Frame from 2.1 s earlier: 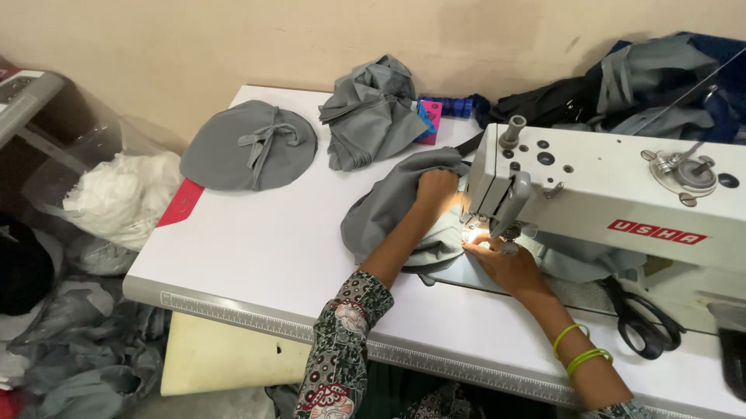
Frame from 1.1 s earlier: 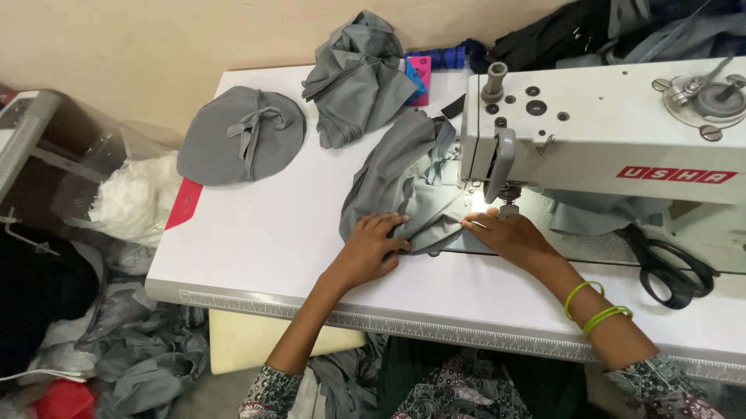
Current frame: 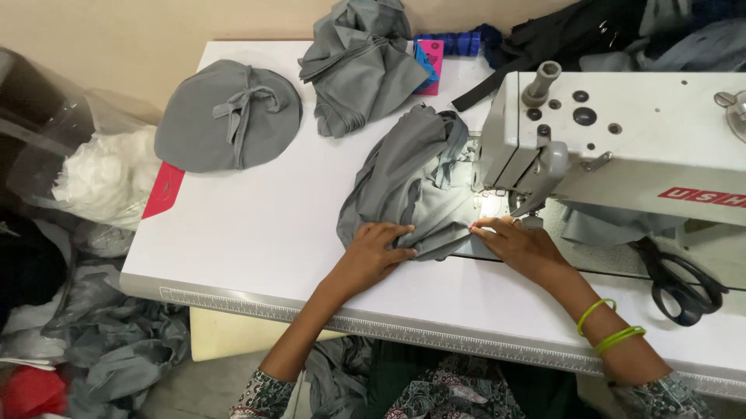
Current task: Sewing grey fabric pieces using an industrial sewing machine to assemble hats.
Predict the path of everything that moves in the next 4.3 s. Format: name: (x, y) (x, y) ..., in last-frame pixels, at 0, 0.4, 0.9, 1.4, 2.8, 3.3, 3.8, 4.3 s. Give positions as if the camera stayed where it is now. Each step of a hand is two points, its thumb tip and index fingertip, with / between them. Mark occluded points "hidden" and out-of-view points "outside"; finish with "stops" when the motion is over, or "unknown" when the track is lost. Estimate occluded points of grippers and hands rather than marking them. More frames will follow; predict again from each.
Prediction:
grey fabric hat piece with gathered edge: (408, 186) (411, 186) (413, 181) (414, 179) (427, 188) (431, 187) stops
left hand: (402, 262)/(414, 254) (410, 266)/(421, 256) (414, 255)/(428, 243) (414, 256)/(431, 245) (451, 252)/(465, 236) (471, 232)/(469, 218) (462, 230)/(471, 211) (476, 221)/(475, 206)
right hand: (490, 242)/(473, 228) (487, 239)/(478, 228) (492, 232)/(475, 217) (498, 237)/(476, 223) (507, 221)/(488, 206) (500, 224)/(486, 212) (493, 234)/(479, 222) (499, 226)/(489, 214)

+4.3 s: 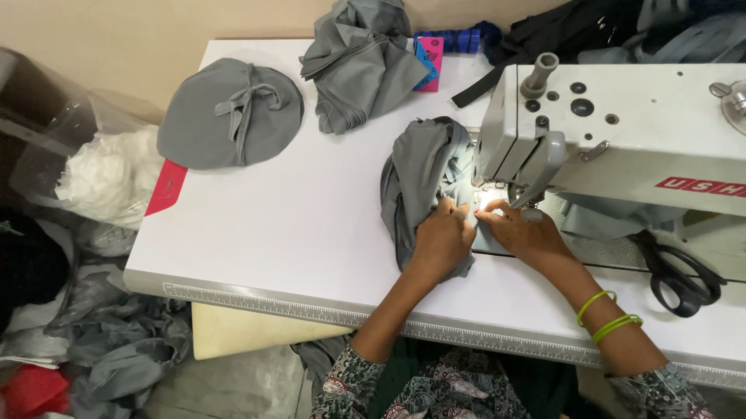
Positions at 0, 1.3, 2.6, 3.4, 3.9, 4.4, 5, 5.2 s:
grey fabric hat piece with gathered edge: (427, 190) (432, 226) (439, 258) (429, 251) (392, 237) (390, 231) (380, 207) (376, 207)
left hand: (468, 223)/(468, 208) (378, 213)/(357, 190) (427, 245)/(429, 225) (443, 218)/(428, 221) (276, 210)/(281, 223) (388, 293)/(390, 256) (323, 170)/(318, 136) (398, 200)/(403, 179)
right hand: (491, 228)/(481, 217) (494, 221)/(488, 204) (496, 283)/(499, 275) (490, 280)/(487, 261) (486, 276)/(476, 250) (453, 306)/(465, 275) (440, 306)/(455, 255) (419, 296)/(445, 244)

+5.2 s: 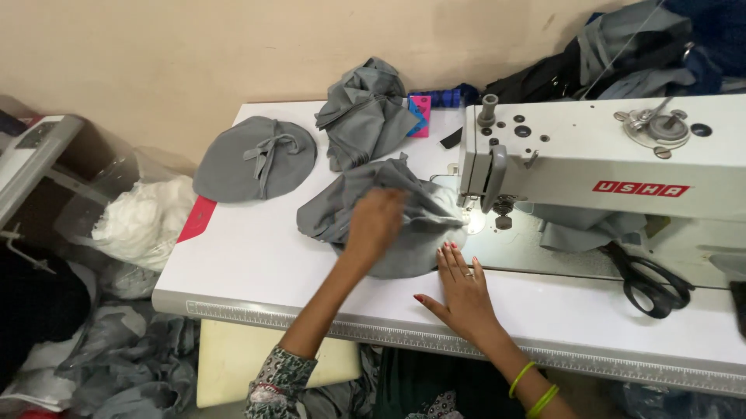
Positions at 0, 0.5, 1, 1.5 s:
left hand: (398, 212)/(403, 193) (456, 233)/(454, 231) (462, 234)/(462, 230) (462, 230)/(461, 224)

